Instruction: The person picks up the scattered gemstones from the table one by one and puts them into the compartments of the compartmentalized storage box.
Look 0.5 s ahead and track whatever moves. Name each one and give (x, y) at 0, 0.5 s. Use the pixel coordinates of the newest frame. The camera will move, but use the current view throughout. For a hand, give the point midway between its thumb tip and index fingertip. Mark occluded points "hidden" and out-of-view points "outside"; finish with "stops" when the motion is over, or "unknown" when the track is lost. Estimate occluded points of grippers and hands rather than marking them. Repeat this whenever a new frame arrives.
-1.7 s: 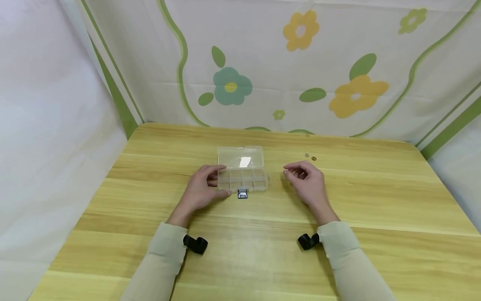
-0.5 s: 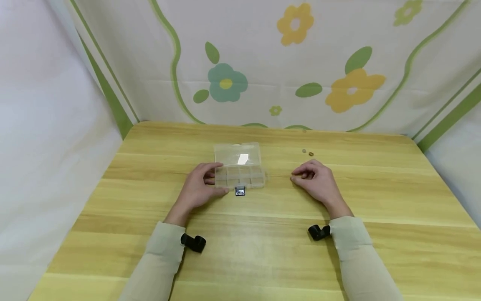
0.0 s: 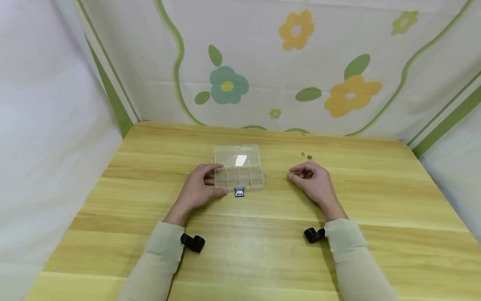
pale translucent gemstone: (289, 174) (275, 170)
right hand: (290, 174) (277, 169)

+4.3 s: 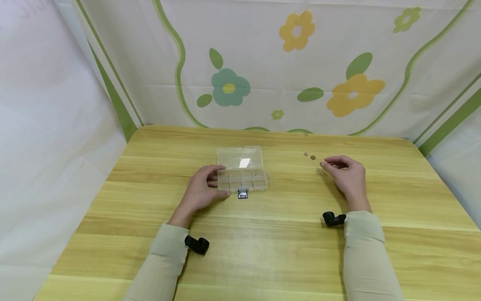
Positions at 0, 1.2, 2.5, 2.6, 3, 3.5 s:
light amber gemstone: (318, 171) (316, 173) (315, 170) (315, 169) (312, 164) (303, 164)
right hand: (326, 162) (320, 171) (319, 168) (319, 167) (316, 163) (306, 162)

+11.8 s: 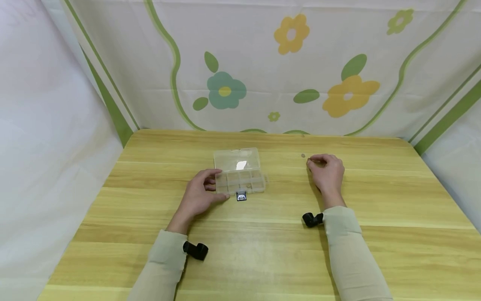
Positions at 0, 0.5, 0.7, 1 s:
dark brown gemstone: (309, 159) (305, 155) (301, 154) (289, 157)
right hand: (311, 160) (308, 155) (303, 154) (291, 158)

